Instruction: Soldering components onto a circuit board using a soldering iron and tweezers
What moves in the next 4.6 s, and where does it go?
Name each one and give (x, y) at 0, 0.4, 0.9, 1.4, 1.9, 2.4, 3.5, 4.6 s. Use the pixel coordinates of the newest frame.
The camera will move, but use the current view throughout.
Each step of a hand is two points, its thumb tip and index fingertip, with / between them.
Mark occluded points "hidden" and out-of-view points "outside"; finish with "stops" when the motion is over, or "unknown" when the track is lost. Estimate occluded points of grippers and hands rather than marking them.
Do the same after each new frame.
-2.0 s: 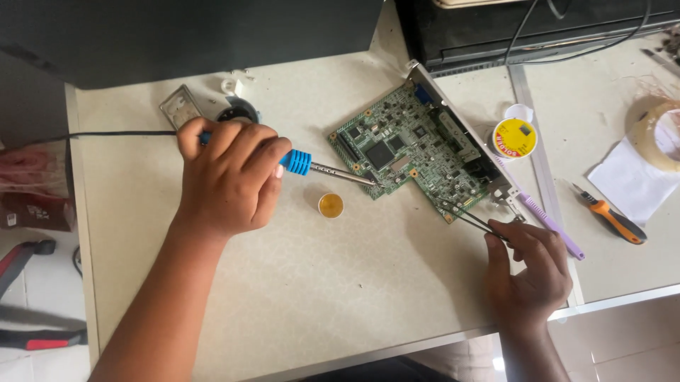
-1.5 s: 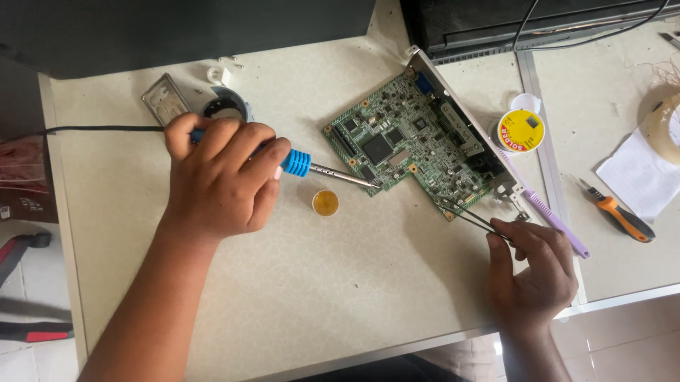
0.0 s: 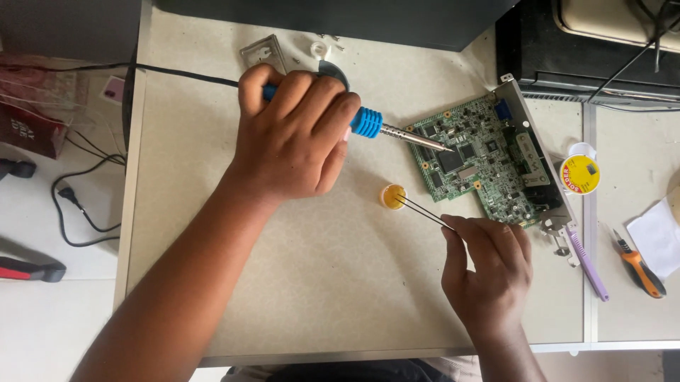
blue-handled soldering iron: (364, 122) (361, 122) (361, 126) (366, 156) (365, 157) (366, 157) (370, 151) (385, 148)
black curved tweezers: (431, 215) (433, 215) (456, 219) (467, 226) (467, 226) (468, 227) (489, 220) (486, 219)
small cup of amber flux: (393, 196) (391, 198) (408, 203) (421, 204) stops
left hand: (332, 125)/(344, 109) (329, 126)/(339, 111) (333, 126)/(341, 113) (345, 147)/(346, 140) (344, 152)/(342, 144) (345, 150)/(344, 145) (350, 145)/(351, 135) (363, 144)/(366, 135)
right hand: (451, 225)/(447, 219) (455, 222)/(448, 219) (473, 230)/(470, 221) (479, 238)/(478, 228) (479, 237)/(476, 229) (479, 237)/(476, 228) (496, 231)/(498, 219) (496, 233)/(496, 222)

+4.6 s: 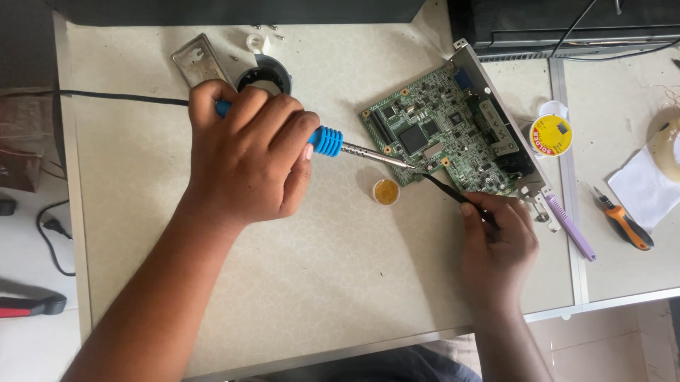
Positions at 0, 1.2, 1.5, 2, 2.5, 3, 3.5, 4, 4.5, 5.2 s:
blue-handled soldering iron: (325, 141) (329, 142) (329, 141) (338, 144) stops
left hand: (299, 141)/(303, 130) (308, 140)/(309, 132) (307, 139)/(311, 129) (313, 139)/(318, 134) (316, 147)/(319, 134) (313, 147)/(319, 135) (314, 144)/(319, 133) (313, 145)/(319, 134) (318, 151)/(320, 135) (308, 149)/(317, 135)

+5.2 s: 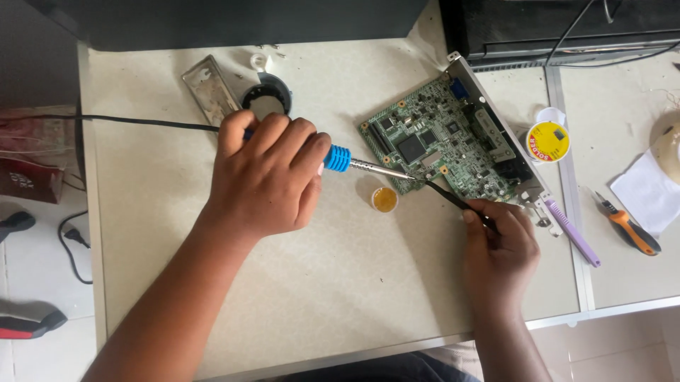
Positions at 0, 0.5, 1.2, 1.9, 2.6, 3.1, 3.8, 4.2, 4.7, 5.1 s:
black curved tweezers: (460, 203) (499, 226) (481, 235) (478, 236) stops
right hand: (472, 215)/(470, 204) (507, 236)/(511, 225) (493, 247)/(495, 239) (491, 248)/(494, 239) (490, 247)/(493, 238) (490, 247)/(493, 238) (490, 248)/(491, 239) (488, 247)/(491, 238) stops

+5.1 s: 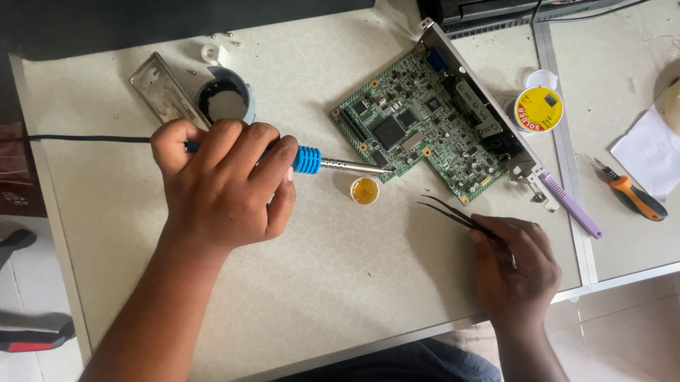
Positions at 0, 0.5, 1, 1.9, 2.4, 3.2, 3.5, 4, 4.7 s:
blue-handled soldering iron: (305, 160) (304, 160) (302, 159) (304, 159) (305, 158) (288, 153) (283, 154) (280, 155) (278, 167)
black curved tweezers: (464, 219) (464, 219) (465, 218) (464, 217) (463, 217) (422, 207) (401, 202) (400, 205) (428, 212)
left hand: (269, 163)/(282, 148) (268, 162)/(283, 149) (266, 161)/(278, 150) (268, 162)/(281, 151) (271, 161)/(283, 148) (253, 158)/(262, 147) (253, 160)/(257, 143) (251, 159)/(255, 142) (242, 165)/(248, 161)
right hand: (475, 232)/(480, 220) (478, 230)/(481, 221) (478, 231)/(480, 219) (476, 231)/(479, 220) (475, 231)/(478, 220) (441, 213)/(439, 208) (423, 206)/(419, 202) (422, 209)/(419, 205) (451, 220)/(448, 219)

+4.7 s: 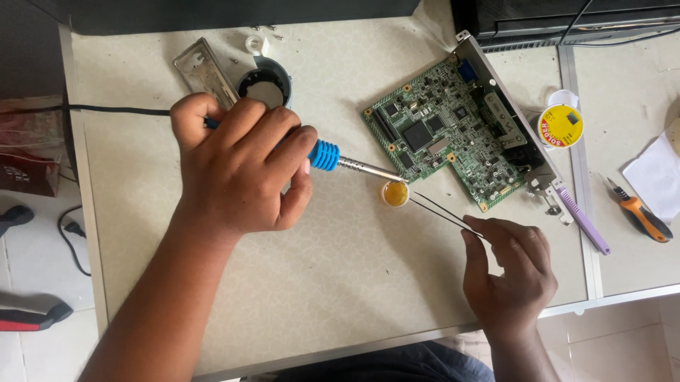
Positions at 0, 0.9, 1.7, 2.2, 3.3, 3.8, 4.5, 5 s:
black curved tweezers: (449, 215) (428, 211) (429, 208) (428, 206) (444, 205) (447, 205) (436, 208) (427, 211)
left hand: (290, 151)/(294, 148) (289, 165)/(293, 160) (291, 166)/(301, 160) (293, 165)/(300, 157) (291, 164)/(300, 159) stops
right hand: (471, 225)/(470, 223) (454, 220)/(452, 218) (455, 216)/(453, 216) (456, 214)/(453, 212) (459, 212)/(456, 206) (462, 214)/(458, 208) (462, 216)/(457, 213) (452, 221)/(451, 222)

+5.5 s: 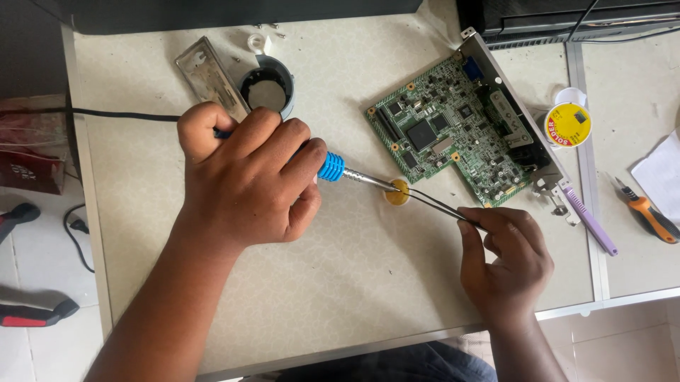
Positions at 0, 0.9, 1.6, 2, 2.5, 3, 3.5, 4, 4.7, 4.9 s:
blue-handled soldering iron: (330, 167) (329, 168) (328, 169) (326, 166) (324, 166) (336, 154) (344, 154) (341, 153) stops
black curved tweezers: (444, 207) (432, 209) (439, 206) (450, 208) (457, 205) (475, 190) stops
left hand: (295, 164)/(298, 160) (288, 167)/(296, 166) (287, 164)/(296, 164) (288, 165)/(296, 157) (288, 163)/(295, 157) (295, 156)/(306, 145) (306, 157)/(314, 148) stops
right hand: (467, 219)/(466, 214) (459, 216)/(455, 214) (461, 217)/(460, 210) (467, 217)/(464, 210) (471, 216)/(472, 209) (483, 199)/(485, 189) (479, 206)/(482, 191) (485, 202)/(486, 192) stops

